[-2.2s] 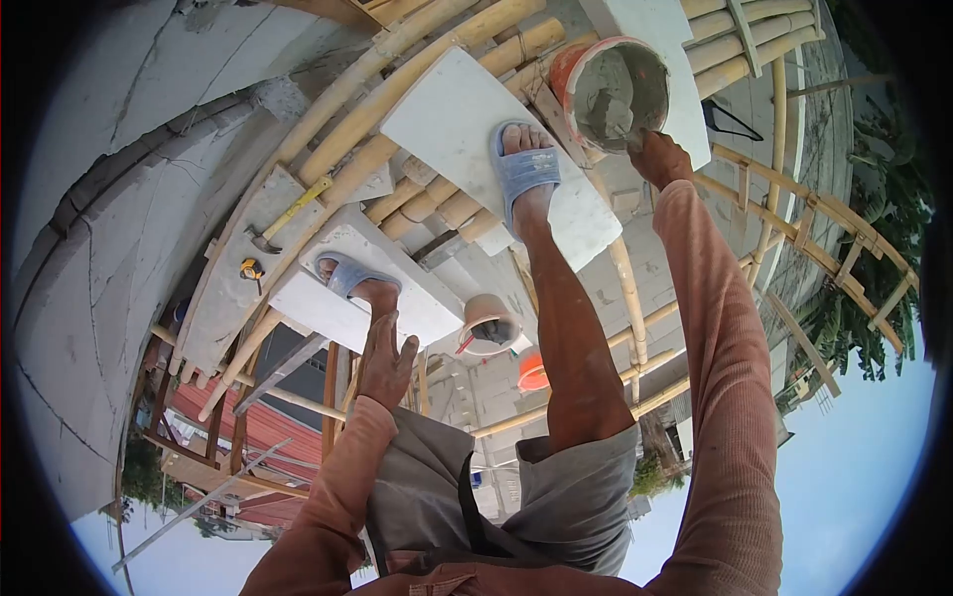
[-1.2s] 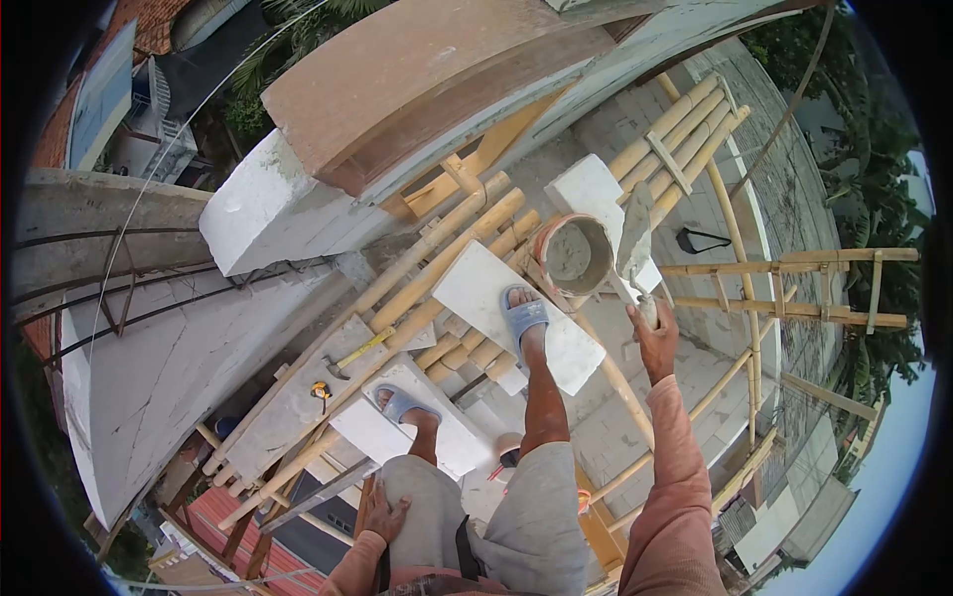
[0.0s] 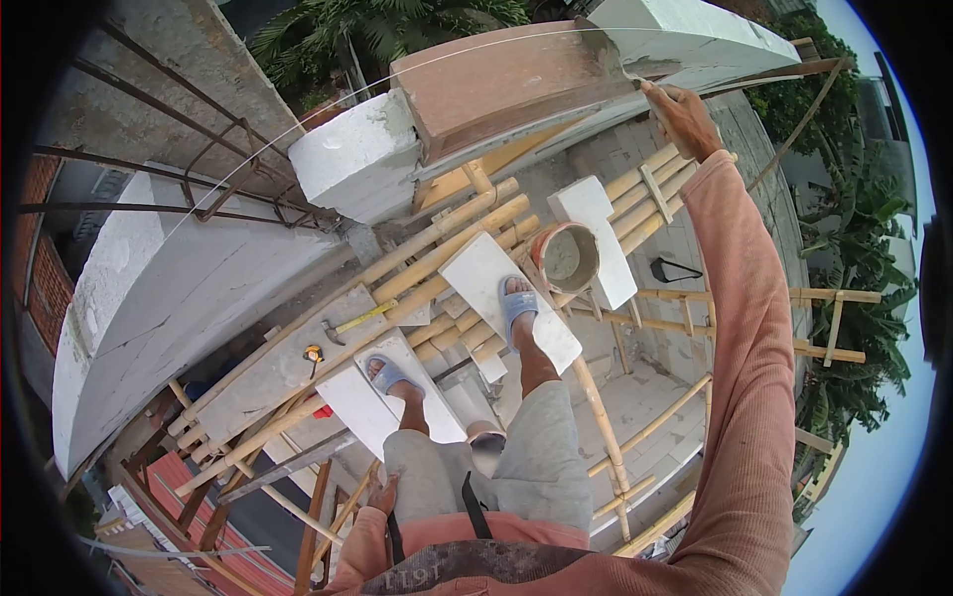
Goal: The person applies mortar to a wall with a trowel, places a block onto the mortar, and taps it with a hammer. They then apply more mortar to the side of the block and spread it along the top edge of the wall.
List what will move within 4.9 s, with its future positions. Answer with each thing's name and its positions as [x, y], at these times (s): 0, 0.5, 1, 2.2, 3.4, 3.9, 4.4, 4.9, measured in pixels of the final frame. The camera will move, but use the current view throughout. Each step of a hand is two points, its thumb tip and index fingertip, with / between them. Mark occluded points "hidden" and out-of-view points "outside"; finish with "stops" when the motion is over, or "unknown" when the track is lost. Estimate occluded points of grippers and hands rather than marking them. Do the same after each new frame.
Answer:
metal trowel with wooden handle: [621, 72] [646, 88] [638, 87] [592, 80] [620, 74] [631, 72] [642, 111] [625, 362]
left hand: [398, 475]/[374, 465] [397, 475]/[377, 470] [394, 473]/[373, 463] [378, 484]/[362, 477] [384, 481]/[368, 473] [389, 487]/[375, 479] [384, 484]/[367, 479] [371, 405]/[350, 386]
right hand: [645, 87]/[647, 107] [672, 104]/[673, 124] [666, 106]/[673, 112] [621, 104]/[614, 125] [656, 97]/[646, 110] [666, 87]/[662, 106] [662, 160]/[676, 144] [627, 408]/[614, 406]

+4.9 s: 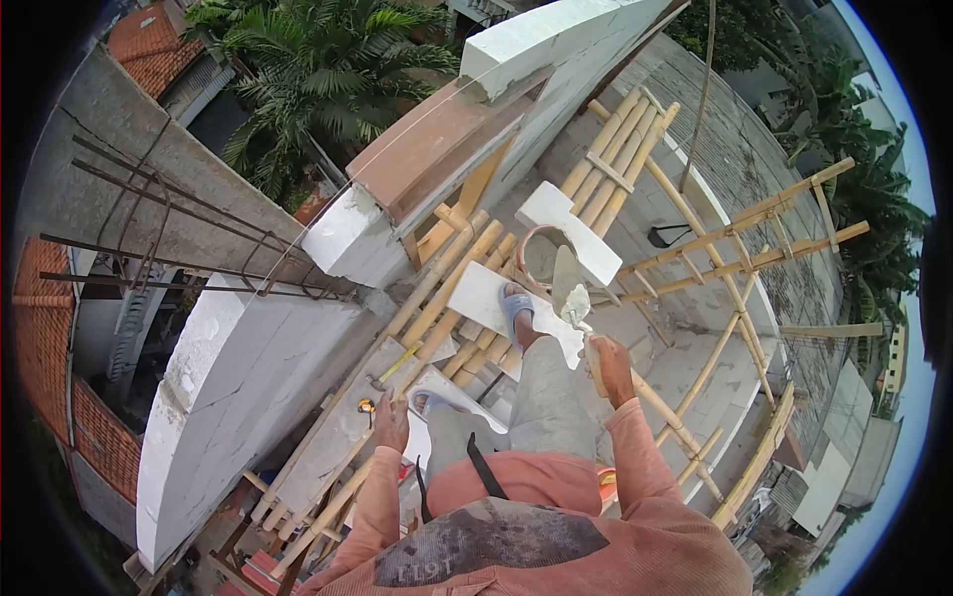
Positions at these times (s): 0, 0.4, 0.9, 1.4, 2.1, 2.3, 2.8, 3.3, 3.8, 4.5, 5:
metal trowel with wooden handle: [576, 305] [642, 195] [591, 50] [588, 37] [565, 26] [555, 14] [553, 1] [525, 22] [512, 21] outside [484, 44]
left hand: [405, 398]/[389, 393] [435, 184]/[399, 175] [426, 151]/[380, 164] [429, 157]/[377, 165] [432, 160]/[384, 161] [432, 159]/[384, 159] [432, 158]/[385, 159] [435, 163]/[384, 162] stops
right hand: [591, 340]/[585, 343] [647, 243]/[646, 231] [609, 76]/[605, 68] [604, 66]/[599, 60] [578, 61]/[574, 58] [570, 52]/[566, 52] [584, 27]/[583, 40] [543, 52]/[546, 40] [545, 44]/[538, 31] outside [499, 25]/[481, 29]

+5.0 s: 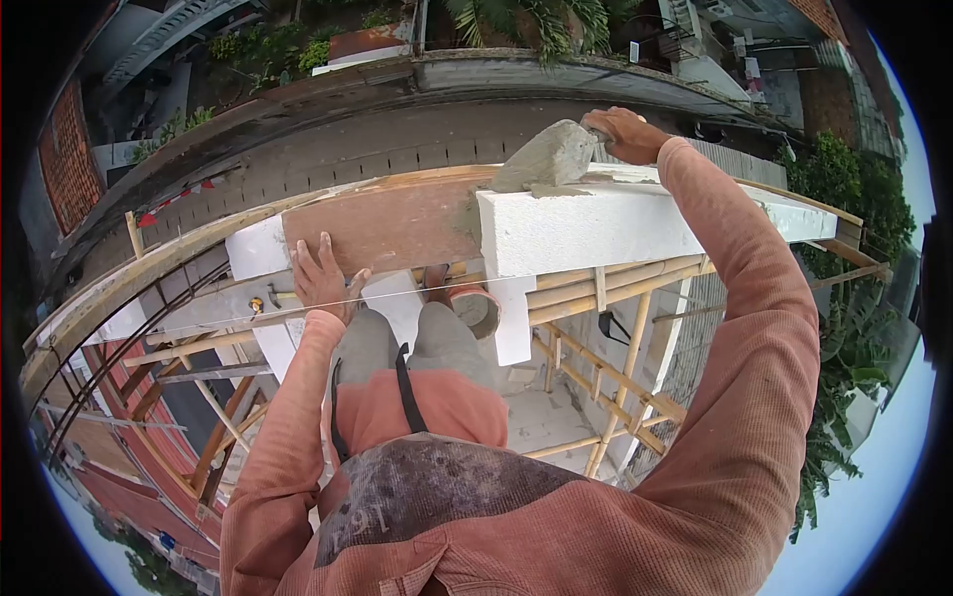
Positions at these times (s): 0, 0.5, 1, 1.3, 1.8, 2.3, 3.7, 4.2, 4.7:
metal trowel with wooden handle: [566, 152] [588, 158] [556, 155] [569, 175] [607, 169] [550, 169] [806, 327] [450, 482] [422, 465]
left hand: [364, 274]/[322, 235] [364, 274]/[324, 234] [368, 273]/[321, 237] [364, 272]/[323, 233] [365, 272]/[322, 234] [364, 274]/[322, 234] [358, 283]/[329, 241] [329, 295]/[334, 253] [330, 296]/[333, 250]
right hand: [610, 146]/[585, 129] [611, 153]/[589, 133] [600, 151]/[585, 136] [607, 149]/[596, 146] [658, 138]/[641, 137] [589, 128]/[573, 134] [758, 358]/[784, 336] [437, 482]/[435, 477] [406, 473]/[399, 468]

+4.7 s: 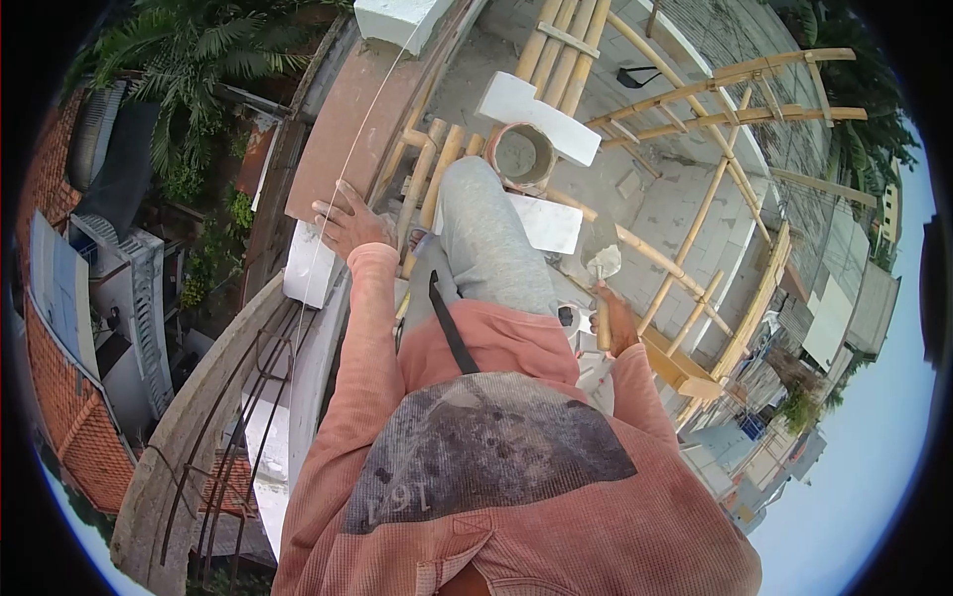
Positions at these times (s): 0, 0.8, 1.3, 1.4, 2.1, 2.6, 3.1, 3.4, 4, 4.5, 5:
metal trowel with wooden handle: [603, 264] [570, 174] [537, 154] [519, 159] [523, 166] [541, 165] [519, 198] [375, 256] [326, 293] [333, 248] [334, 244]
left hand: [378, 218]/[336, 183] [419, 189]/[389, 168] [492, 199]/[477, 195] [491, 215]/[479, 213] [484, 310]/[450, 291] [477, 297]/[445, 288] [434, 313]/[405, 308] [432, 349]/[405, 353] [432, 357]/[408, 361] [429, 356]/[406, 353] [431, 356]/[409, 352]
right hand: [599, 284]/[592, 291] [561, 186]/[561, 193] [538, 168]/[542, 169] [524, 175]/[528, 175] [526, 177]/[529, 185] [541, 179]/[543, 190] [545, 216]/[552, 212] [421, 274]/[417, 257] [354, 319]/[356, 300] [359, 287]/[363, 268] [367, 285]/[368, 264]

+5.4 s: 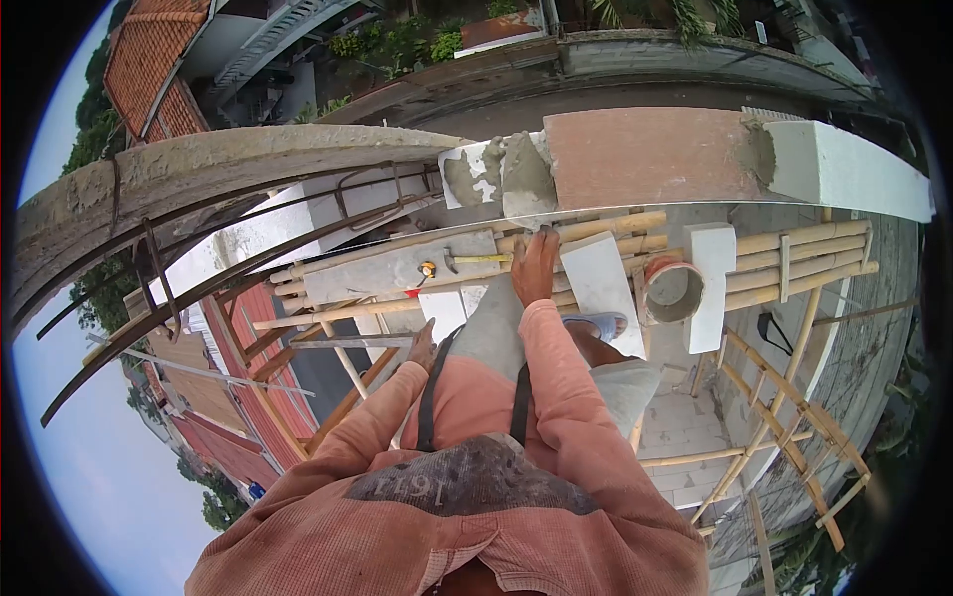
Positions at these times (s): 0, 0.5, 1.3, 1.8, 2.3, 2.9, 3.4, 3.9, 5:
metal trowel with wooden handle: [529, 197] [613, 277] [664, 298] [673, 325] [727, 333] [702, 185] [582, 214] [652, 296] [662, 296]
left hand: [441, 344]/[432, 318] [454, 326]/[448, 308] [517, 355]/[510, 308] [518, 351]/[516, 304] [526, 340]/[508, 301] [490, 330]/[466, 300] [497, 325]/[476, 294] [500, 332]/[478, 302] [522, 356]/[503, 302]
right hand: [518, 243]/[535, 229] [613, 317]/[626, 299] [658, 308]/[653, 316] [661, 340]/[656, 343] [725, 368]/[721, 372] [732, 233]/[742, 213] [589, 278]/[605, 247] [633, 336]/[646, 325] [656, 304]/[653, 313]

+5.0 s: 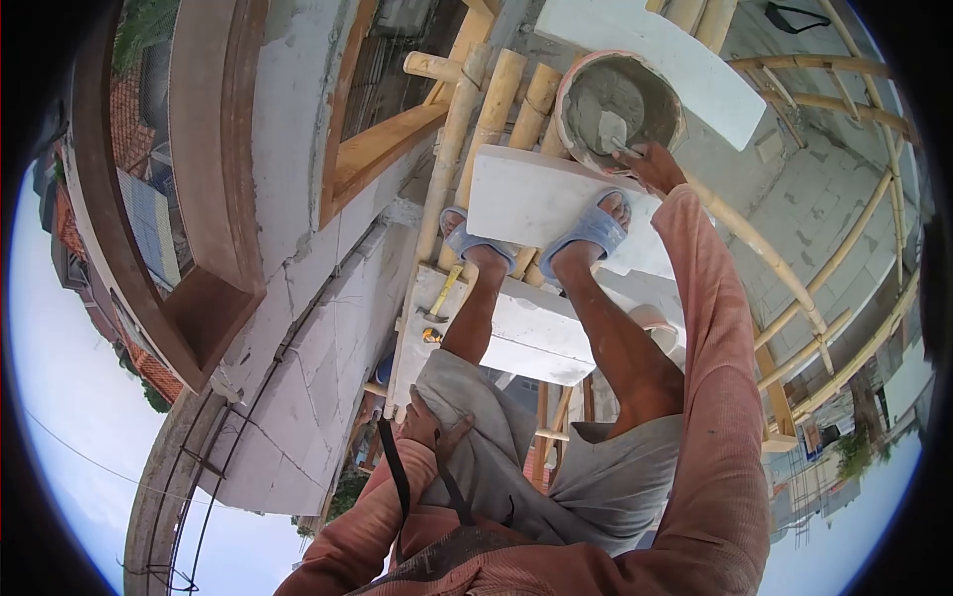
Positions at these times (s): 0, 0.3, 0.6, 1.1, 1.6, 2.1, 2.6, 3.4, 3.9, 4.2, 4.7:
metal trowel with wooden handle: [612, 134] [632, 152] [675, 170] [493, 471] [67, 379] [118, 424] [179, 432] [239, 367] [383, 394] [642, 194] [630, 112]
left hand: [471, 423]/[407, 384] [467, 422]/[404, 381] [463, 423]/[404, 378] [421, 434]/[385, 390] [381, 452]/[356, 423] [390, 438]/[372, 414] [387, 437]/[371, 411] [398, 445]/[382, 425] [392, 443]/[379, 423] [437, 461]/[407, 420] [455, 445]/[401, 415]
right hand: [615, 155]/[631, 165] [645, 186]/[651, 196] [681, 220]/[686, 234] [536, 574]/[569, 542] [82, 392]/[91, 413] [142, 442]/[147, 459] [202, 448]/[209, 469] [246, 374]/[266, 397] [396, 404]/[411, 412] [637, 229]/[648, 238] [630, 141]/[635, 133]

